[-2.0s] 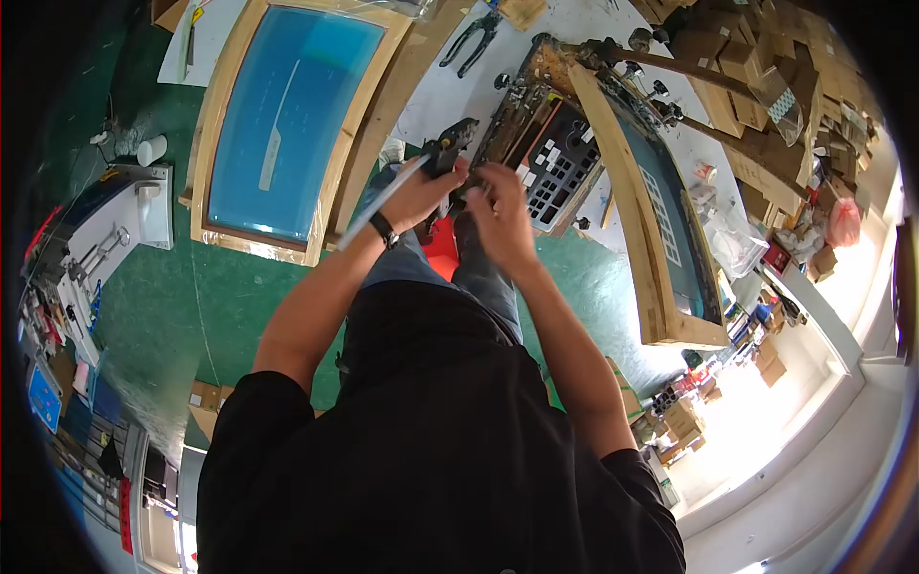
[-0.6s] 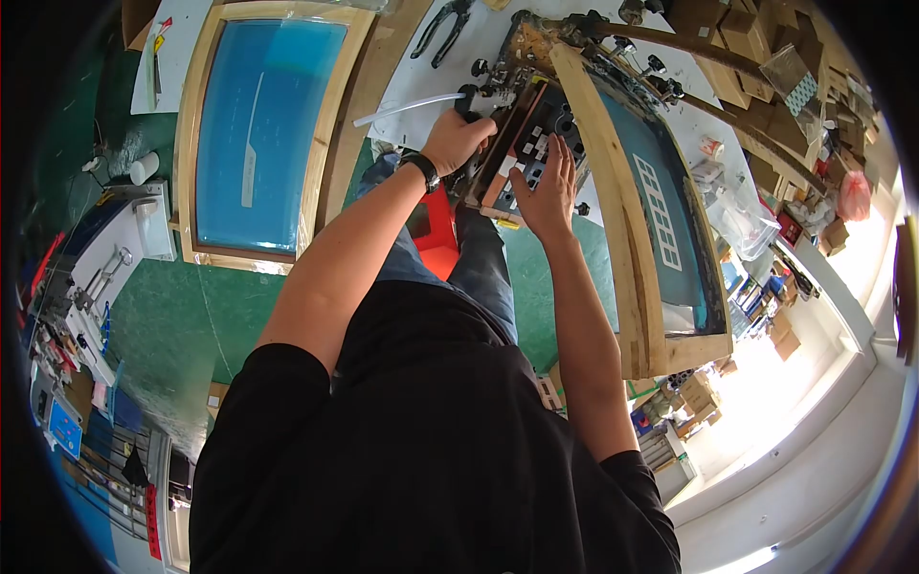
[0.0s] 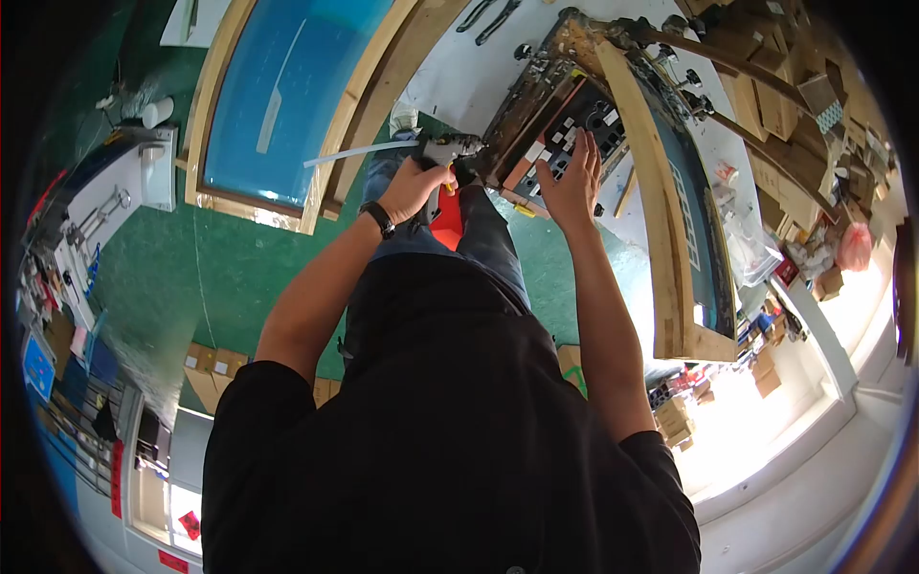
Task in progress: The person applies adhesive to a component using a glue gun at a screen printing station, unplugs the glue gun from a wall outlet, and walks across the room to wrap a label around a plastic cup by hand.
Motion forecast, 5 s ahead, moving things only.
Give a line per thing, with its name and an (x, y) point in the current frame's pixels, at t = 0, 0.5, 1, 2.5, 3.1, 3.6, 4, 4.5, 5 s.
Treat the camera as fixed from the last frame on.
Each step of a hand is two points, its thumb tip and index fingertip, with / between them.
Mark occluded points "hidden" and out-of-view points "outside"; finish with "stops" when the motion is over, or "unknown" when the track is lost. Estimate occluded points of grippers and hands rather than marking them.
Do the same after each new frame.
black hot glue gun: (438, 151) (453, 145) (462, 139) (465, 148) (417, 266) (260, 330) (130, 369) (71, 239) hidden
left hand: (448, 171)/(453, 183) (469, 161)/(476, 170) (476, 157)/(481, 167) (473, 166)/(468, 183) (430, 282)/(425, 288) (280, 325)/(295, 321) (141, 371)/(147, 359) (79, 252)/(94, 242) unknown

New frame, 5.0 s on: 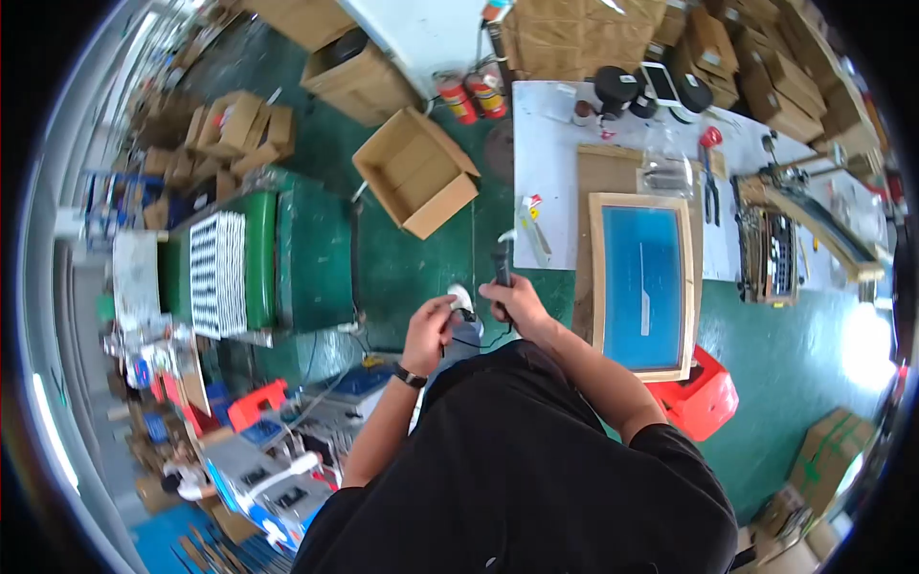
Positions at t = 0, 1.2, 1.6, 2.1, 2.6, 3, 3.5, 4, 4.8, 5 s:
black hot glue gun: (501, 270) (541, 159) (558, 157) stops
black power plug with cord: (449, 319) outside outside outside stops
left hand: (441, 305)/(450, 298) outside outside outside outside outside outside outside outside outside
right hand: (488, 293)/(492, 293) (529, 194)/(525, 198) (530, 188)/(528, 196) (525, 230)/(529, 231) (525, 241)/(525, 243) (515, 234)/(516, 235) (515, 243)/(516, 244) (513, 248)/(513, 250) (511, 250)/(513, 252) (500, 278)/(502, 282)

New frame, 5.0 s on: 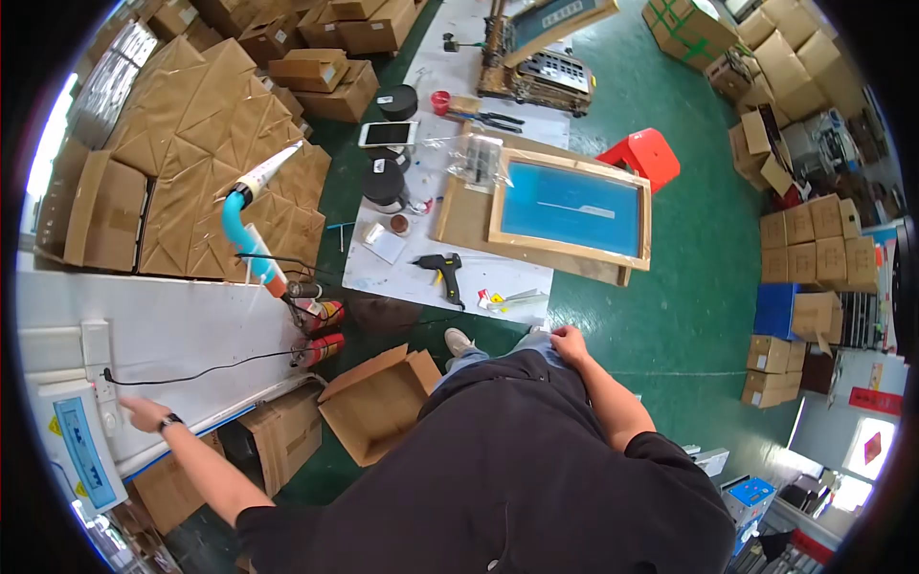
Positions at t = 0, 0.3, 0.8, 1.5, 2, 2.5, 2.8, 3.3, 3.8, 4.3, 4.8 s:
left hand: (125, 389)/(143, 388) (375, 378)/(381, 380) (658, 307)/(654, 305) (737, 350)/(734, 348) (764, 368)/(759, 372) (796, 364)/(791, 364) (810, 392)/(806, 391) (817, 416)/(812, 413) (821, 421)/(817, 419) (820, 458)/(815, 456) (819, 464)/(815, 461)
right hand: (554, 342)/(554, 340) (588, 360)/(588, 362) (672, 363)/(667, 365) (619, 409)/(610, 408) (598, 376)/(591, 374) (686, 392)/(679, 393) (760, 407)/(759, 404) (721, 431)/(717, 434) (773, 437)/(766, 438) (772, 472)/(770, 470) (768, 483)/(767, 482)

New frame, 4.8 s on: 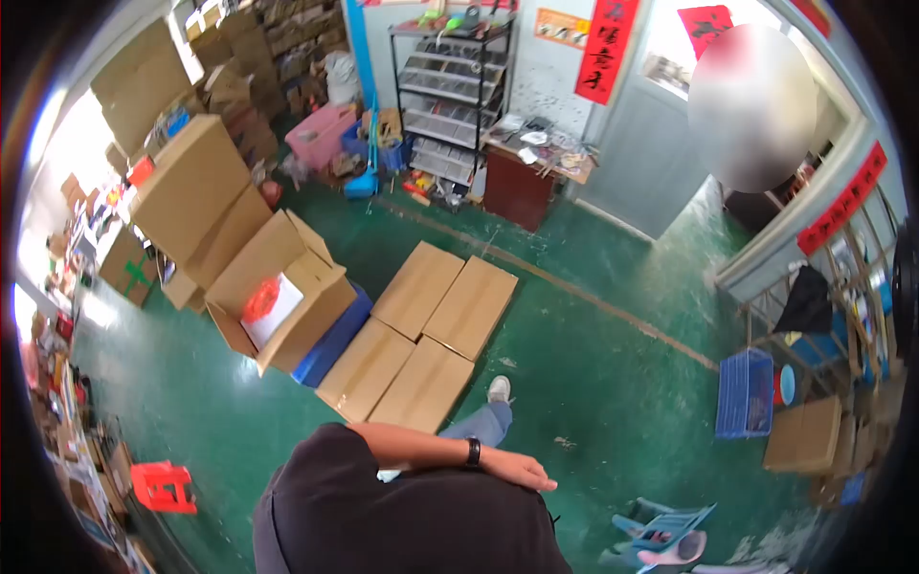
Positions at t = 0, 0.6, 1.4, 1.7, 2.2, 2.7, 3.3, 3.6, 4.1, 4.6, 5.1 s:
clear plastic cup with gray ink: hidden hidden hidden hidden hidden hidden hidden hidden (196, 152) (243, 83) (255, 73)
left hand: (553, 480)/(529, 489) (592, 271)/(588, 292) (598, 142)/(602, 156) (572, 129)/(574, 144) (452, 97)/(455, 102) (354, 94)/(358, 98) (237, 123)/(237, 129) (203, 138)/(197, 151) (202, 144)/(199, 153) (245, 82)/(243, 80) (259, 73)/(254, 69)
right hand: (568, 514)/(563, 514) (623, 329)/(620, 332) (624, 209)/(622, 209) (587, 217)/(589, 222) (505, 174)/(511, 178) (422, 150)/(427, 152) (376, 139)/(379, 141) (345, 122)/(349, 123) (299, 126)/(302, 128) (252, 71)/(251, 71) (269, 71)/(269, 70)

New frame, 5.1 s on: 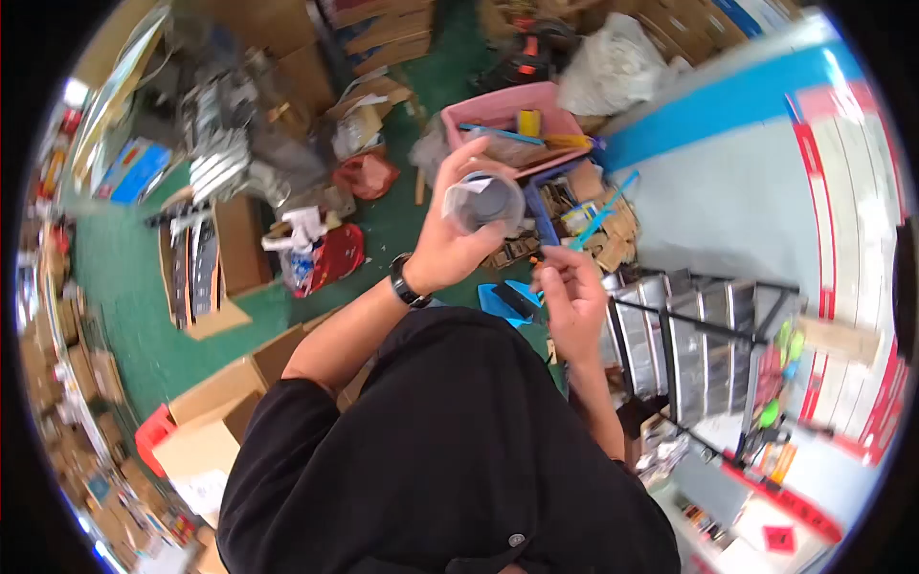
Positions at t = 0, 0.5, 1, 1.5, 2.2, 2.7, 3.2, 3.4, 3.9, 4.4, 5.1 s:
clear plastic cup with gray ink: (484, 202) (602, 371) (595, 448) (619, 525) (634, 557) outside outside outside outside outside outside
white printed paper strip: hidden (640, 387) (612, 478) (620, 551) (637, 571) outside outside outside outside outside outside
left hand: (500, 233)/(487, 152) (586, 381)/(619, 355) (581, 453)/(609, 447) (609, 527)/(631, 525) (631, 554)/(636, 561) (625, 573)/outside (625, 573)/outside outside outside outside outside
right hand: (545, 276)/(547, 250) (625, 402)/(648, 386) (608, 476)/(616, 475) (618, 549)/(624, 551) (633, 572)/outside outside outside outside outside outside outside

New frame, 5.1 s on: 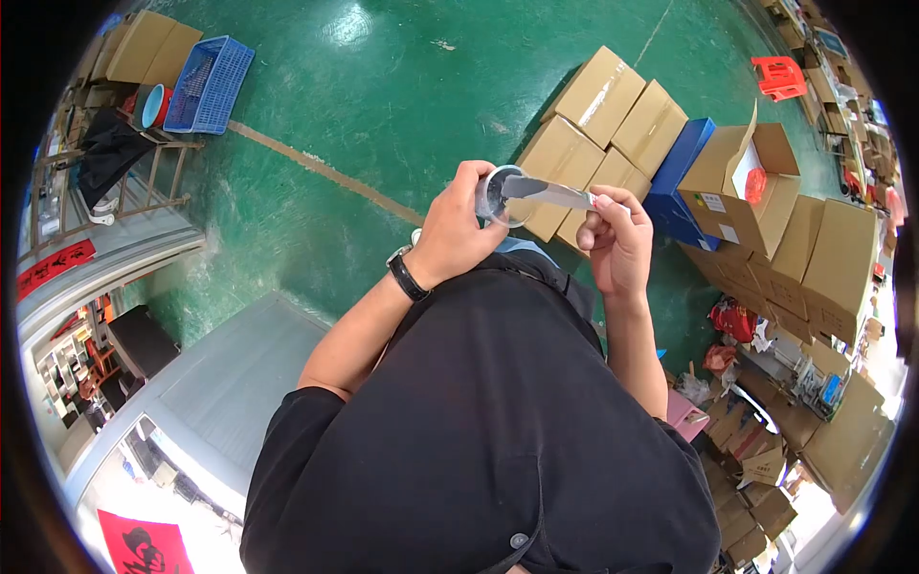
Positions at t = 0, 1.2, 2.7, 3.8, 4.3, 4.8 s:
clear plastic cup with gray ink: (504, 197) (605, 309) (763, 385) (790, 396) (803, 385) (810, 380)
white printed paper strip: (556, 194) (610, 352) (765, 408) (786, 408) (799, 396) (804, 389)
left hand: (499, 218)/(493, 176) (585, 305)/(622, 294) (756, 383)/(768, 383) (787, 393)/(796, 395) (802, 381)/(805, 387) (810, 375)/(812, 381)
right hand: (605, 203)/(595, 193) (608, 370)/(621, 363) (761, 417)/(761, 418) (784, 414)/(785, 411) (797, 404)/(797, 401) (802, 398)/(803, 396)

